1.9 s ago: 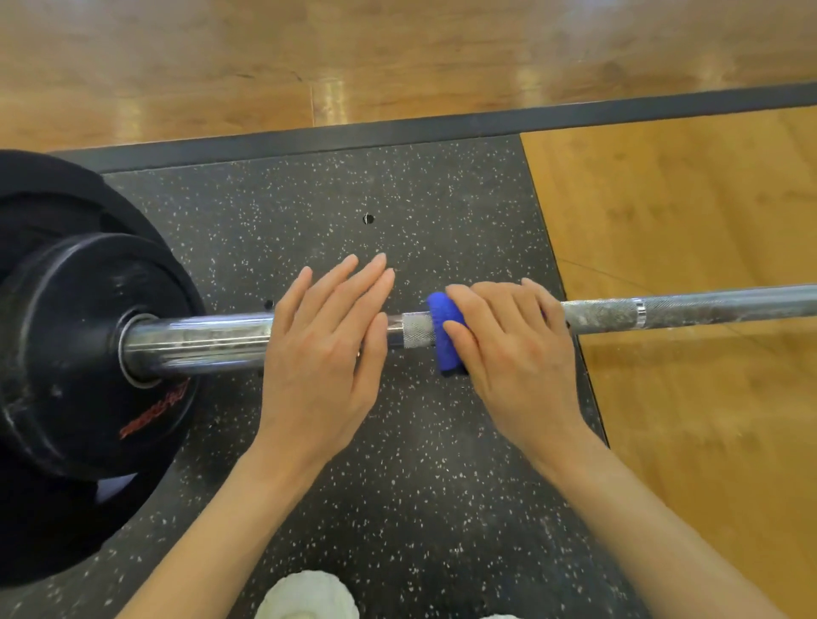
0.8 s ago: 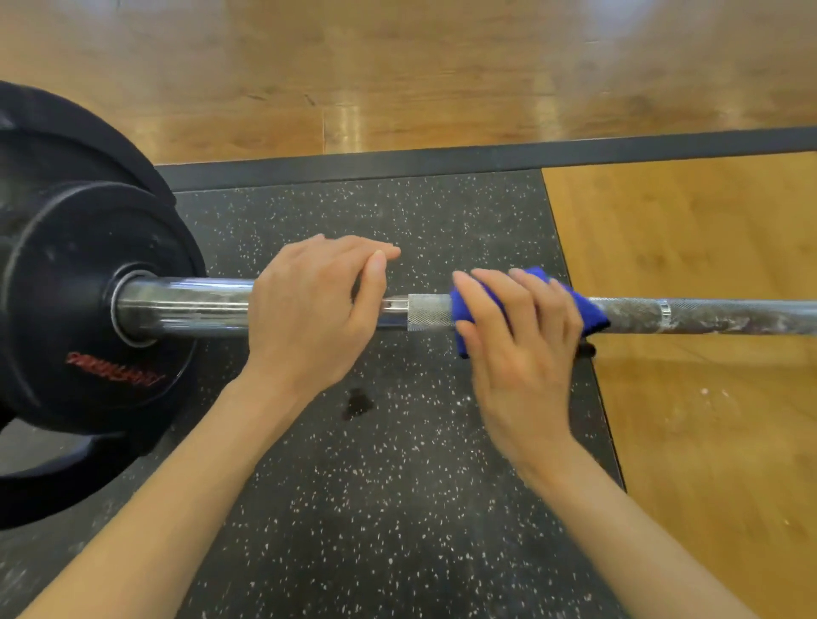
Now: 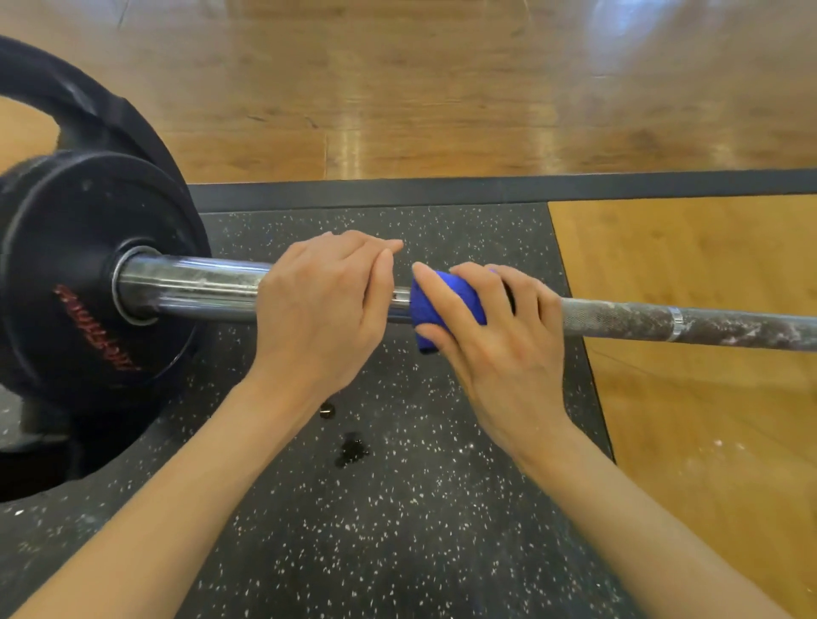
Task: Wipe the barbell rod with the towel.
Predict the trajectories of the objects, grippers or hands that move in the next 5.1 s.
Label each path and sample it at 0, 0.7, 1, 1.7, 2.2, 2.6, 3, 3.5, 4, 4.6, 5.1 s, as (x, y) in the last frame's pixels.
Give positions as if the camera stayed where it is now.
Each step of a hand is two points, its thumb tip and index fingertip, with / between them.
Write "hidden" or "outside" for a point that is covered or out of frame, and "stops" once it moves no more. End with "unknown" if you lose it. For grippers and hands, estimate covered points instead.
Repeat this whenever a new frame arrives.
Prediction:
blue towel: (470, 306) (510, 259) (494, 260) (499, 344) (484, 429) (484, 497) (458, 568) (500, 584) (490, 554) (473, 503) (470, 474)
steel barbell with black weight plates: (401, 304) (420, 253) (420, 255) (414, 338) (396, 424) (385, 504) (373, 604) (394, 611) (386, 575) (376, 519) (380, 489)
left hand: (378, 246)/(392, 248) (393, 180)/(406, 203) (398, 182)/(387, 219) (368, 298)/(376, 255) (367, 363)/(373, 325) (352, 454)/(350, 384) (351, 572)/(351, 465) (354, 560)/(353, 466) (354, 521)/(353, 437) (350, 453)/(357, 395) (358, 414)/(366, 349)
right hand: (430, 308)/(436, 260) (487, 266)/(485, 221) (469, 265)/(469, 219) (454, 317)/(467, 310) (440, 384)/(456, 407) (431, 449)/(433, 478) (390, 521)/(404, 547) (439, 602)/(455, 525) (437, 587)/(441, 520) (407, 455)/(422, 462) (400, 444)/(421, 399)

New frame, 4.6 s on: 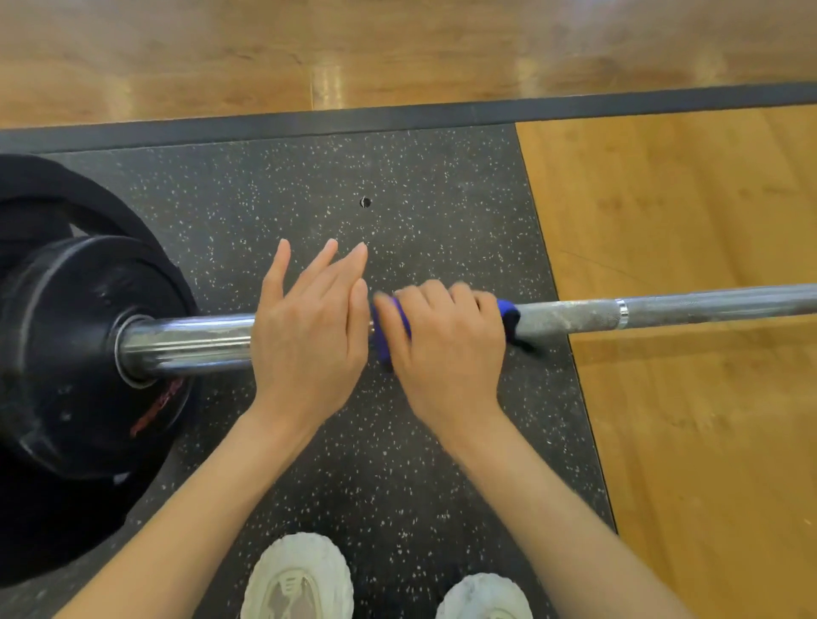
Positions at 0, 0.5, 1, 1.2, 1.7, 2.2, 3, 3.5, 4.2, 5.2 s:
blue towel: (443, 324) (440, 301) (511, 297) (516, 303) (558, 302) (530, 304) (572, 315) (541, 357) (580, 398) (568, 340)
steel barbell with black weight plates: (371, 334) (373, 309) (442, 301) (447, 306) (460, 305) (449, 306) (474, 319) (468, 361) (487, 409) (477, 353)
left hand: (349, 278)/(352, 251) (353, 246)/(357, 212) (439, 317)/(429, 249) (437, 319)/(432, 261) (438, 326)/(434, 268) (443, 323)/(432, 273) (441, 285)/(429, 273) (449, 334)/(433, 292) (456, 406)/(440, 340) (452, 334)/(441, 286)
right hand: (392, 285)/(405, 305) (385, 275)/(402, 257) (480, 276)/(484, 273) (476, 280)/(477, 273) (526, 284)/(519, 261) (498, 297)/(488, 265) (536, 298)/(525, 279) (518, 338)/(507, 326) (555, 360)/(541, 386) (525, 345)/(514, 310)

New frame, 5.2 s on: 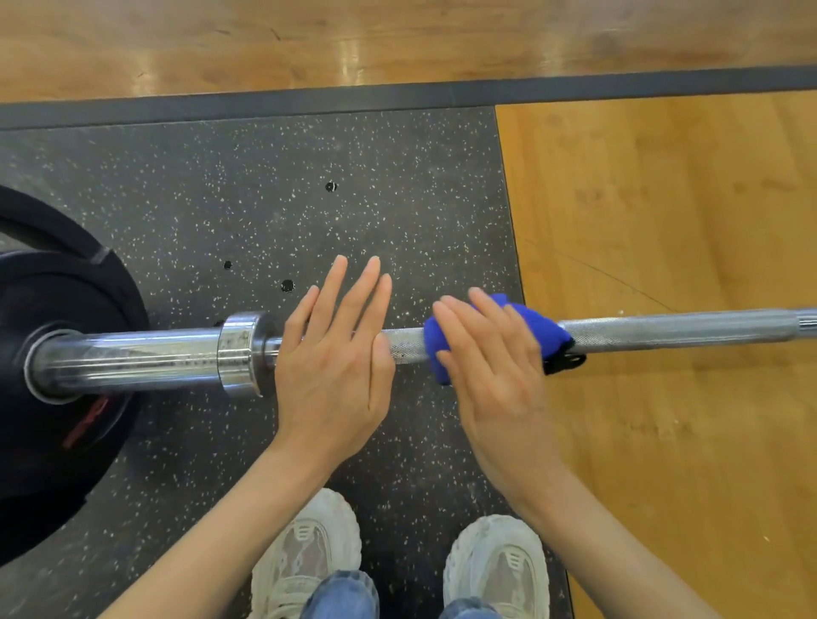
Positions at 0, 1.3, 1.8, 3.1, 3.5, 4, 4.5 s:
blue towel: (498, 337) (478, 231) (499, 199) (501, 110) (498, 89) (472, 93) (484, 108)
steel barbell with black weight plates: (406, 346) (403, 239) (417, 201) (422, 105) (418, 86) (403, 88) (409, 105)
left hand: (376, 326)/(376, 276) (375, 192)/(383, 190) (384, 144)/(398, 145) (390, 58)/(395, 39) (379, 52)/(385, 13) (376, 58)/(384, 24) (376, 78)/(378, 41)
right hand: (453, 341)/(447, 303) (436, 226)/(435, 192) (471, 194)/(472, 155) (480, 118)/(482, 74) (487, 108)/(475, 50) (438, 101)/(441, 49) (448, 72)/(458, 75)

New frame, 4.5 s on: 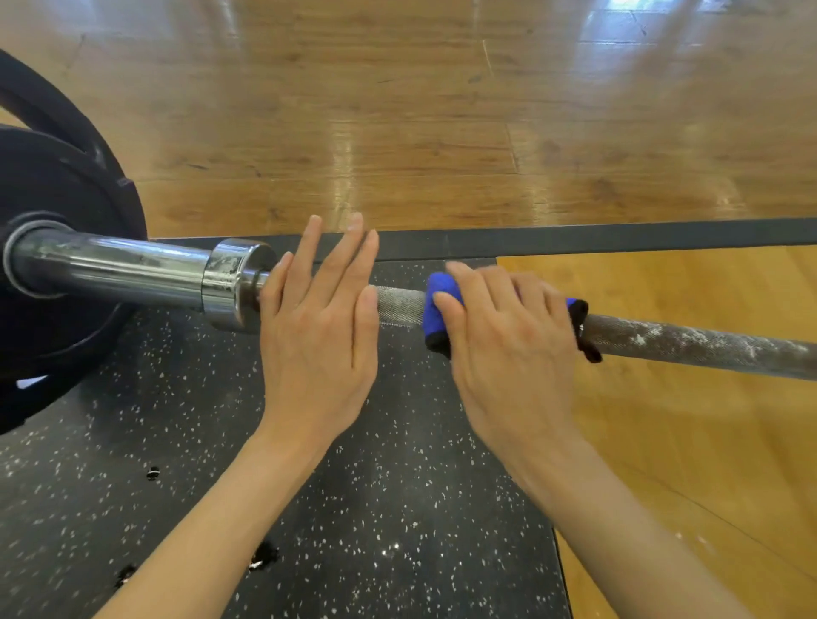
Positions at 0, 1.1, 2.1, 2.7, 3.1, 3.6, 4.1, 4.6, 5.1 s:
blue towel: (498, 316) (481, 409) (484, 577) outside (619, 609) (578, 605) (638, 613) (633, 610) outside
steel barbell with black weight plates: (401, 306) (386, 398) (371, 574) outside (486, 602) (469, 599) (504, 599) (482, 564) outside
left hand: (358, 282)/(363, 230) (368, 346)/(377, 329) (341, 533)/(351, 456) (397, 600)/(389, 482) (457, 585)/(448, 482) (457, 579)/(450, 484) (456, 583)/(447, 486) (451, 532)/(434, 474) (458, 611)/(452, 515)
right hand: (453, 282)/(462, 267) (419, 379)/(428, 385) (415, 550)/(432, 539) (471, 609)/(466, 552) (587, 588)/(566, 512) (532, 606)/(510, 525) (629, 601)/(598, 523) (560, 571)/(574, 542) outside

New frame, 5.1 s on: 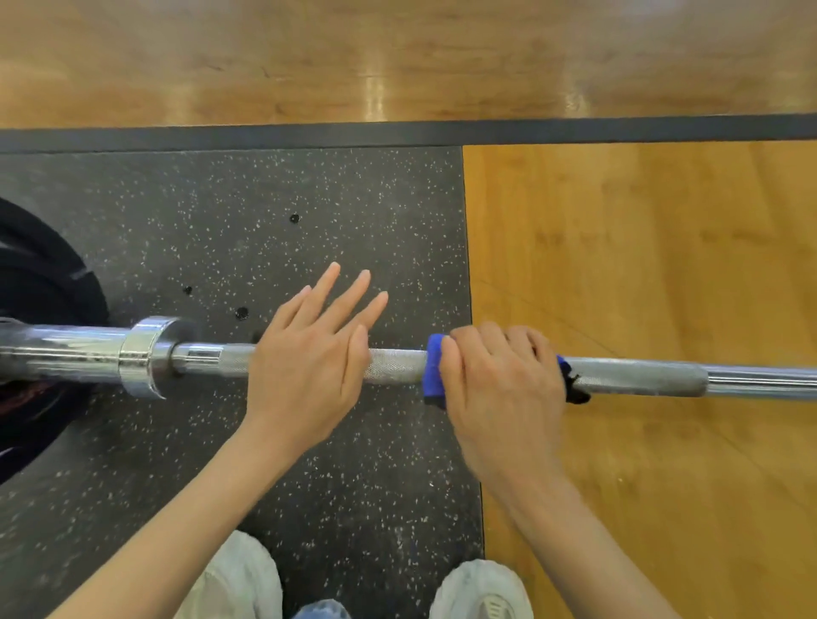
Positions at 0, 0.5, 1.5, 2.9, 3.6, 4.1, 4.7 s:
blue towel: (493, 370) (455, 414) (484, 349) (477, 222) (498, 187) (496, 156) (504, 156)
steel barbell with black weight plates: (396, 366) (371, 412) (391, 351) (407, 219) (419, 191) (423, 163) (425, 152)
left hand: (357, 318)/(373, 290) (349, 372)/(359, 322) (361, 309)/(385, 314) (403, 166)/(407, 198) (392, 139)/(405, 142) (407, 97)/(422, 121) (397, 93)/(406, 66)
right hand: (463, 330)/(462, 359) (413, 365)/(413, 402) (433, 349)/(430, 310) (461, 235)/(445, 189) (471, 193)/(475, 151) (455, 160)/(463, 123) (489, 178)/(478, 129)

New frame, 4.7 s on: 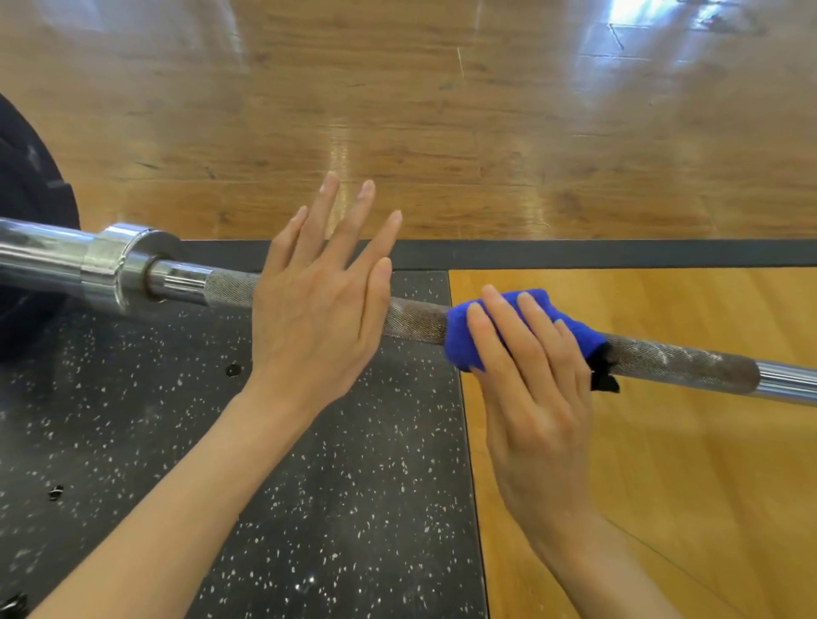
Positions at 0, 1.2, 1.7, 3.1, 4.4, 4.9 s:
blue towel: (523, 333) (465, 358) (488, 420) (596, 449) (606, 565) outside
steel barbell with black weight plates: (414, 320) (384, 357) (390, 404) (472, 422) (471, 549) outside
left hand: (376, 251)/(386, 210) (367, 298)/(366, 267) (373, 345)/(369, 290) (434, 375)/(425, 329) (451, 520)/(447, 436) outside/(451, 535)
right hand: (500, 351)/(489, 302) (426, 293)/(445, 347) (424, 385)/(437, 357) (569, 387)/(563, 425) (530, 534)/(510, 516) outside/(595, 614)

